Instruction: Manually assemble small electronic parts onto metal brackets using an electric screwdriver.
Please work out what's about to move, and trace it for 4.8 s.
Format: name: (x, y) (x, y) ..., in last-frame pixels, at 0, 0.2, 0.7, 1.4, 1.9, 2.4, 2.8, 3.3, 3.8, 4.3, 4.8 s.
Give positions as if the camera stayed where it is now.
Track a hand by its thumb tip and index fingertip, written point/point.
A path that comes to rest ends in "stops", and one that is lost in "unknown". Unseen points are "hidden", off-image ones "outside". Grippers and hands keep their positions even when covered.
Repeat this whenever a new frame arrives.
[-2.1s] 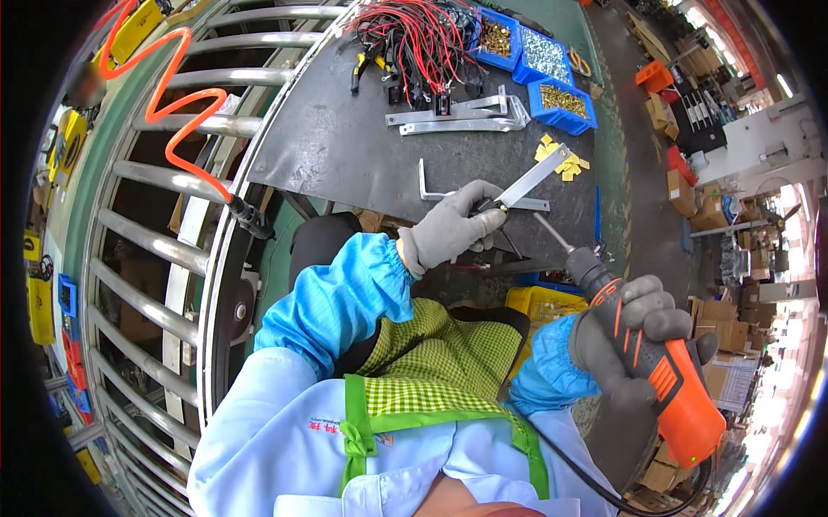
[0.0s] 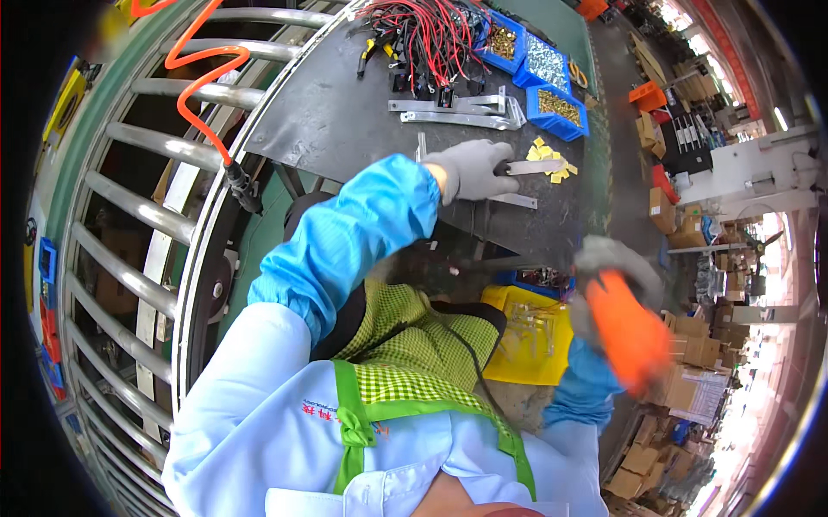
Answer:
orange and black electric screwdriver: (624, 323) (546, 255) (553, 231) stops
bent silver metal bracket: hidden hidden hidden (555, 49) outside outside outside hidden (793, 303) (587, 317) (484, 272)
black switch with red and black wires: hidden hidden hidden hidden hidden hidden outside (614, 197) (530, 246) (477, 181) (499, 183)
left hand: (506, 186)/(506, 162) (485, 177)/(495, 159) (489, 190)/(492, 166) (490, 188)/(491, 163) (486, 196)/(485, 172) (486, 192)/(485, 175) (496, 141)/(495, 122) (501, 115)/(513, 117) (532, 215)/(547, 214) (492, 169)/(491, 163) (491, 164)/(506, 168)
right hand: (566, 314)/(596, 279) (557, 252)/(545, 234) (536, 161)/(528, 135) (546, 79)/(541, 73) outside outside unknown

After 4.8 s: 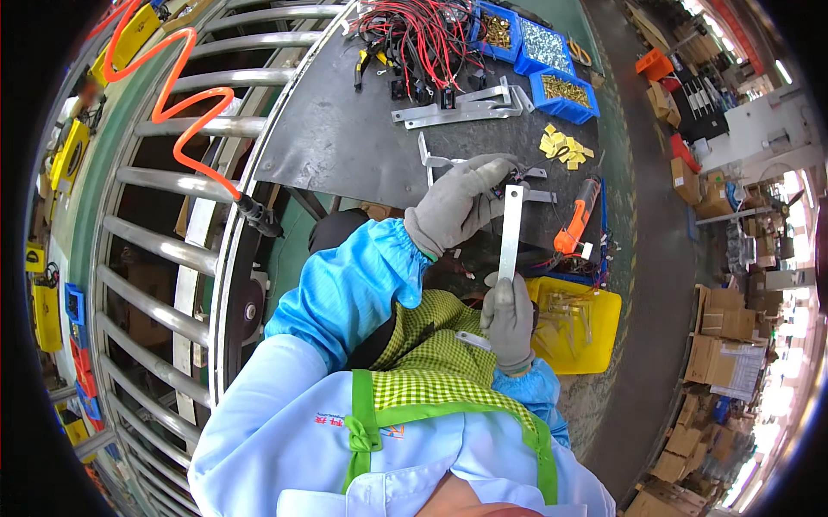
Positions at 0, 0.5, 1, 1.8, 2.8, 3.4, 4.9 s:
bent silver metal bracket: (506, 271) (503, 277) (525, 241) (499, 214) (506, 206) (500, 211) (509, 229)
black switch with red and black wires: (510, 181) (505, 192) (530, 237) (502, 209) (503, 210) (490, 220) (497, 231)
small yellow pad: hidden hidden hidden (549, 141) (533, 201) (502, 220) hidden
left hand: (498, 163)/(515, 163) (500, 167)/(523, 161) (528, 225)/(534, 218) (507, 215)/(514, 216) (507, 222)/(512, 200) (491, 241)/(500, 211) (503, 236)/(510, 230)
right hand: (505, 284)/(488, 282) (497, 289)/(483, 306) (515, 260)/(501, 262) (549, 156)/(551, 142) (539, 209)/(546, 194) (514, 231)/(511, 211) (519, 237)/(509, 216)

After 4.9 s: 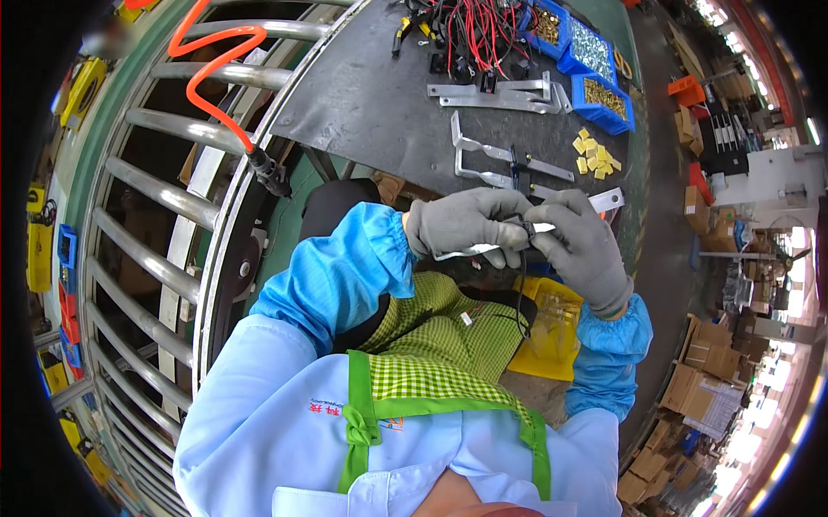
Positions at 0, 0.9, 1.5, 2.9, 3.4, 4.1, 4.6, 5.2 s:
orange and black electric screwdriver: (612, 213) (612, 213) (612, 213) (607, 238) (646, 357) (621, 358) (605, 357) (609, 361)
bent silver metal bracket: (533, 229) (535, 205) (524, 169) (526, 186) (532, 204) stops
black switch with red and black wires: (520, 229) (525, 208) (516, 176) (521, 189) (526, 206) stops
small brass screw: hidden hidden hidden (523, 188) (536, 210) stops
left hand: (526, 235)/(532, 229) (534, 216)/(535, 204) (524, 186)/(526, 172) (527, 198)/(527, 189) (533, 217)/(535, 202) (532, 219)/(532, 207) stops
right hand: (542, 238)/(536, 215) (611, 100)/(607, 94) (594, 155)/(611, 134) (619, 226)/(619, 211) (638, 415)/(727, 350) (586, 413)/(697, 333) (554, 406)/(670, 337) (562, 415)/(682, 343)

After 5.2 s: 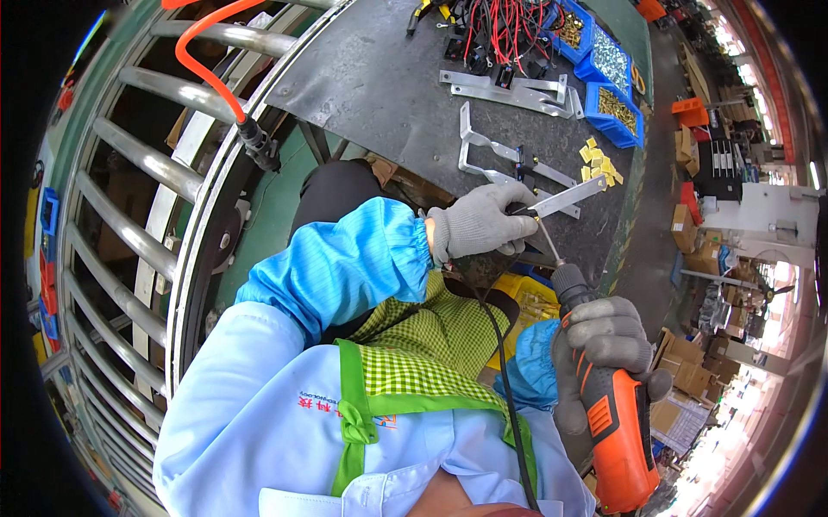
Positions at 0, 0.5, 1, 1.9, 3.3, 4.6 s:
orange and black electric screwdriver: (605, 388) (634, 365) (634, 369) (586, 237) (596, 234) (596, 234)
bent silver metal bracket: (534, 211) (531, 209) (535, 228) (541, 151) (533, 131) (533, 131)
left hand: (534, 225)/(532, 212) (529, 226)/(530, 211) (531, 236)/(533, 223) (530, 162)/(535, 139) (534, 156)/(527, 126) (538, 123)/(532, 102)
right hand: (554, 436)/(680, 381) (615, 419)/(696, 335) (605, 414)/(668, 311) (603, 226)/(593, 202) outside outside

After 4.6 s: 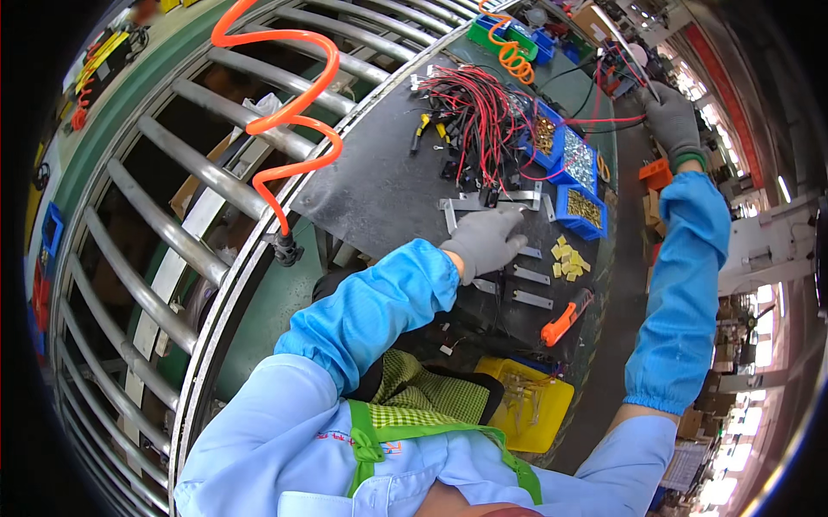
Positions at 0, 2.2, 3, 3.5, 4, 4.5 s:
bent silver metal bracket: (643, 78) hidden (514, 373) (508, 359) (505, 368) (516, 364)
black switch with red and black wires: (608, 75) (555, 320) (522, 282) (531, 291) (525, 291) (523, 325)
left hand: (521, 238)/(517, 219) (562, 343)/(570, 325) (519, 258)/(529, 273) (523, 271)/(541, 280) (533, 288)/(541, 287) (535, 320)/(542, 314)

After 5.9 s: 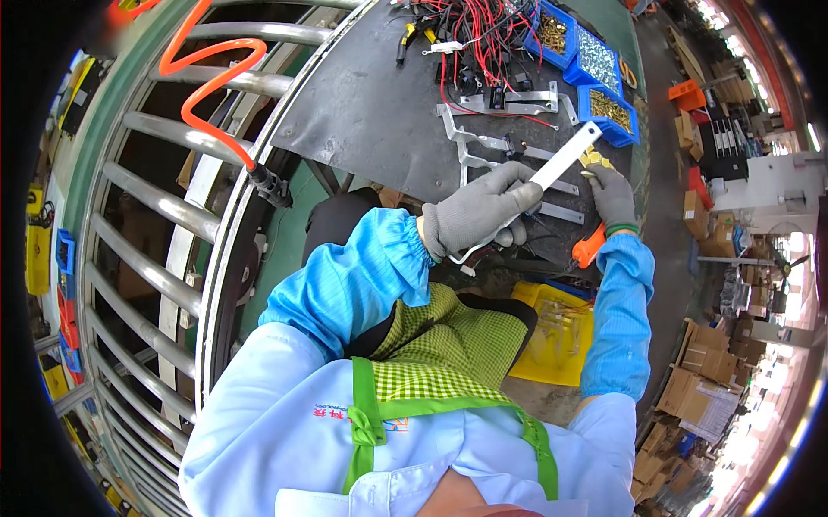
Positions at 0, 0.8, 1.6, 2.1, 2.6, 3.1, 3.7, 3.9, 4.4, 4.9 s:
bent silver metal bracket: (529, 190) (538, 213) (544, 243) (548, 246) (543, 221) (554, 228) (545, 200) (544, 184) (549, 208) (535, 186)
black switch with red and black wires: (528, 198) (532, 217) (526, 243) (527, 242) (534, 224) (544, 230) (537, 205) (536, 189) (535, 213) (526, 192)
small yellow pad: (589, 163) (577, 222) (542, 246) (544, 247) hidden hidden hidden hidden hidden hidden
small brass screw: hidden hidden hidden hidden hidden hidden hidden hidden (550, 223) (537, 195)
left hand: (540, 195)/(538, 195) (537, 233)/(548, 201) (529, 257)/(535, 240) (532, 260)/(538, 244) (541, 232)/(544, 221) (551, 243)/(558, 228) (544, 214)/(548, 199) (541, 199)/(543, 178) (543, 238)/(545, 197) (534, 205)/(538, 185)
right hand: (592, 179)/(590, 165) (587, 230)/(598, 216) (550, 255)/(547, 234) (553, 260)/(552, 237) (621, 211)/(629, 172) (610, 111)/(607, 99) (631, 117)/(629, 114) (612, 196)/(614, 176) (545, 235)/(560, 204) (617, 217)/(639, 203)

